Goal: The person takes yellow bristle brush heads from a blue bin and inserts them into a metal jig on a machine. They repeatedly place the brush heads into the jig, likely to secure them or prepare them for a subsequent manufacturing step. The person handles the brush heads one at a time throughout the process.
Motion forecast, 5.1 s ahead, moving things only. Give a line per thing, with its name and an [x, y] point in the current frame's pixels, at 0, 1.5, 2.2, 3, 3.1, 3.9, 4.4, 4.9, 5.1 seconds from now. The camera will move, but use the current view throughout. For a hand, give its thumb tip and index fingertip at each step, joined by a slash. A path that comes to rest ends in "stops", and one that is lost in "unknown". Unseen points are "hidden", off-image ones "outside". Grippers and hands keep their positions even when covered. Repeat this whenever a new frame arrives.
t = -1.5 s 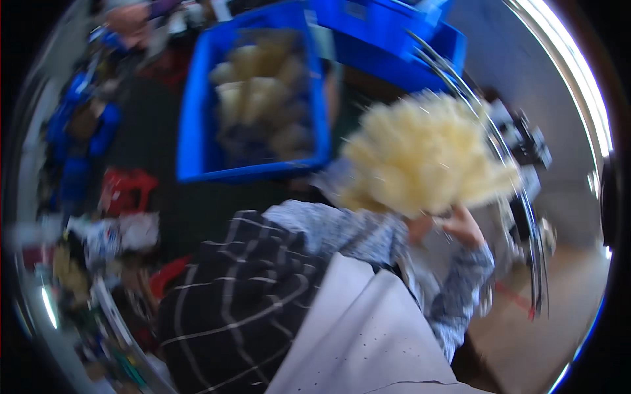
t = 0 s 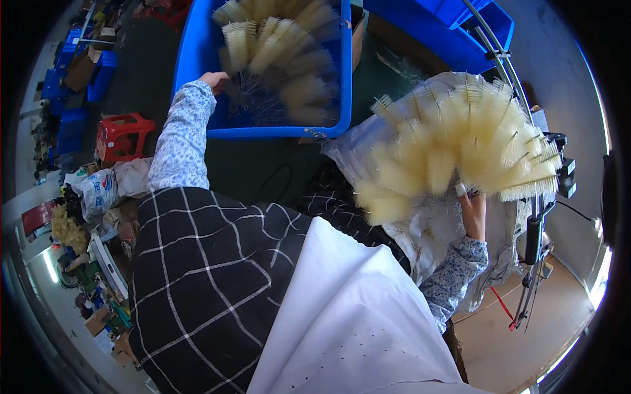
large bunch of yellow brushes: [458, 143] [461, 148] [460, 150] [461, 153] [462, 154] [463, 155] [463, 159] stops
medium bunch of yellow brushes: [271, 51] [264, 37] [268, 60] [275, 64] [278, 61] [276, 61] stops
left hand: [227, 75]/[227, 79] [257, 85]/[253, 78] [257, 103]/[250, 106] [270, 102]/[261, 104] [272, 101]/[261, 102] [270, 101]/[268, 104] [268, 101]/[271, 105] [261, 103]/[263, 94] [257, 116]/[259, 91]
right hand: [459, 187]/[468, 173] [459, 190]/[464, 181] [459, 193]/[464, 185] [459, 196]/[463, 188] [459, 197]/[463, 189] [461, 200]/[464, 192] stops

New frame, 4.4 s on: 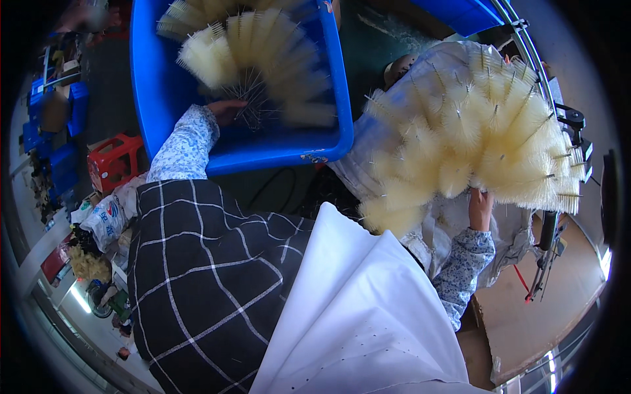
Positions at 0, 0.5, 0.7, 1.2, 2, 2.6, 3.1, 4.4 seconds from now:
large bunch of yellow brushes: [471, 136] [472, 139] [472, 139] [469, 132] [491, 177] [491, 177] [491, 177] [464, 170]
medium bunch of yellow brushes: [240, 57] [232, 60] [231, 65] [217, 51] [153, 44] [470, 370] [532, 393] hidden
left hand: [244, 102]/[250, 102] [236, 110]/[236, 96] [234, 127]/[230, 96] [221, 109]/[225, 97] [134, 115]/[153, 96] [402, 343]/[509, 183] unknown
right hand: [472, 186]/[475, 177] [473, 185]/[476, 176] [474, 183]/[477, 173] [470, 178]/[476, 165] [452, 249]/[471, 208] [535, 336]/[579, 239] unknown

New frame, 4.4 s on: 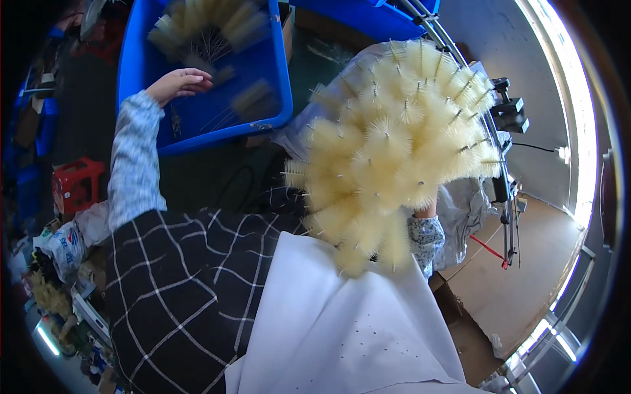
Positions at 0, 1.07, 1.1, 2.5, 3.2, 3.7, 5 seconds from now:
large bunch of yellow brushes: [399, 138] [386, 127] [387, 128] [408, 101] [408, 101] [381, 107] [402, 124]
small bunch of yellow brushes: [251, 98] [228, 101] [225, 97] [508, 149] [495, 160] [474, 151] hidden
left hand: [200, 85]/[205, 84] [201, 122]/[201, 118] [196, 120]/[196, 117] [464, 177]/[471, 170] [466, 192]/[475, 185] [431, 185]/[444, 167] [501, 145]/[509, 151]
right hand: [406, 170]/[414, 155] [411, 161]/[412, 146] [411, 160]/[412, 146] [453, 161]/[467, 158] [453, 160]/[458, 152] [426, 156]/[435, 147] [389, 160]/[403, 142]

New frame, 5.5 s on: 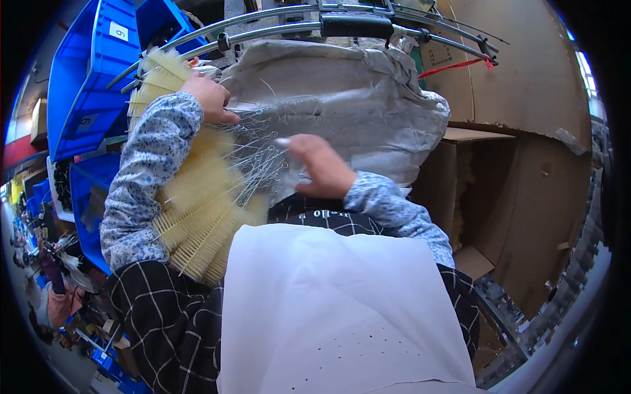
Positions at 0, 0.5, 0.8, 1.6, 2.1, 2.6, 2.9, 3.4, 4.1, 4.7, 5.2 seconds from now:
yellow bottle brush: hidden [163, 84] [176, 74] [336, 5] outside outside outside outside outside outside [390, 4]
yellow bottle brush: hidden hidden hidden hidden [179, 77] [185, 62] [157, 46] [125, 18] [137, 53] [181, 53] [218, 58]
left hand: [232, 121]/[218, 108] [207, 112]/[209, 109] [219, 103]/[218, 102] [190, 58]/[181, 19] [168, 69]/[164, 59] [168, 44]/[173, 26] [128, 19]/[130, 8] unknown
right hand: [294, 179]/[284, 143] [348, 190]/[344, 187] [282, 89]/[274, 78] [348, 21]/[339, 0] outside outside [372, 2]/outside [375, 5]/outside outside [387, 6]/outside [427, 19]/[423, 14]

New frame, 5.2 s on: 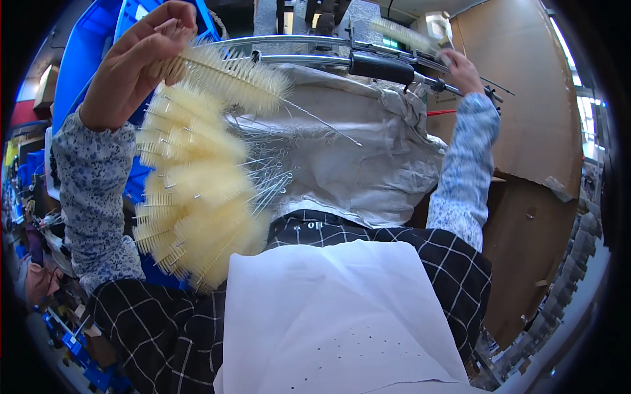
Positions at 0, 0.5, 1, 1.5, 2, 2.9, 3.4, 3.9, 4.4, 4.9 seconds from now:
yellow bottle brush: [404, 36] [328, 177] stops
yellow bottle brush: [232, 77] [278, 120] [361, 26] [359, 24] [363, 22] [339, 15] [298, 13] [368, 20] [370, 129] [343, 167]
yellow bottle brush: hidden hidden hidden [212, 129] [186, 99] [153, 103] [199, 81] [189, 103] [287, 120] [368, 25]
left hand: [162, 39]/[188, 15] [278, 117]/[282, 89] [198, 152]/[212, 129] [186, 135]/[198, 118] [121, 106]/[142, 70] [92, 113]/[99, 65] [134, 88]/[152, 37] [130, 110]/[137, 69] [221, 114]/[242, 71] [201, 205]/[221, 159]
right hand: [439, 58]/[435, 52] [314, 113]/[298, 101] [382, 33]/[375, 22] [379, 31]/[371, 20] [376, 25]/[367, 12] [371, 33]/[374, 21] [338, 25]/[339, 15] [406, 33]/[405, 25] [431, 103]/[420, 91] [375, 35]/[368, 25]

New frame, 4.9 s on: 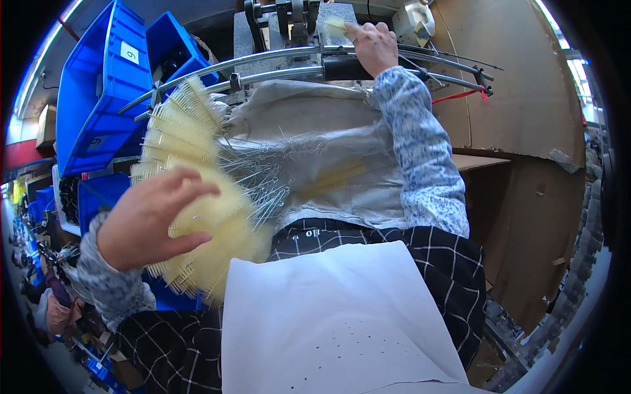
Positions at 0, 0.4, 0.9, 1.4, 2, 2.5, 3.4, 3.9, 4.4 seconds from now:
yellow bottle brush: [340, 28] [330, 25] [328, 25] [330, 24] [326, 22] [269, 27] [348, 23] [340, 183] [340, 183]
yellow bottle brush: hidden hidden [218, 217] [192, 228] [161, 213] [171, 205] [192, 161] [253, 156] [336, 26]
left hand: [200, 229]/[210, 187] [195, 230]/[210, 213] [197, 234]/[206, 226] [148, 267]/[121, 262] [100, 249]/[86, 250] [97, 228]/[98, 231] [139, 178]/[143, 139] [222, 167]/[230, 133] [185, 220]/[193, 197]
right hand: [349, 35]/[340, 27] [341, 29]/[334, 23] [343, 30]/[334, 22] [351, 30]/[349, 8] [362, 35]/[361, 20] [311, 33]/[310, 25] [392, 28]/[386, 23] [287, 161]/[262, 149] [356, 32]/[349, 23]

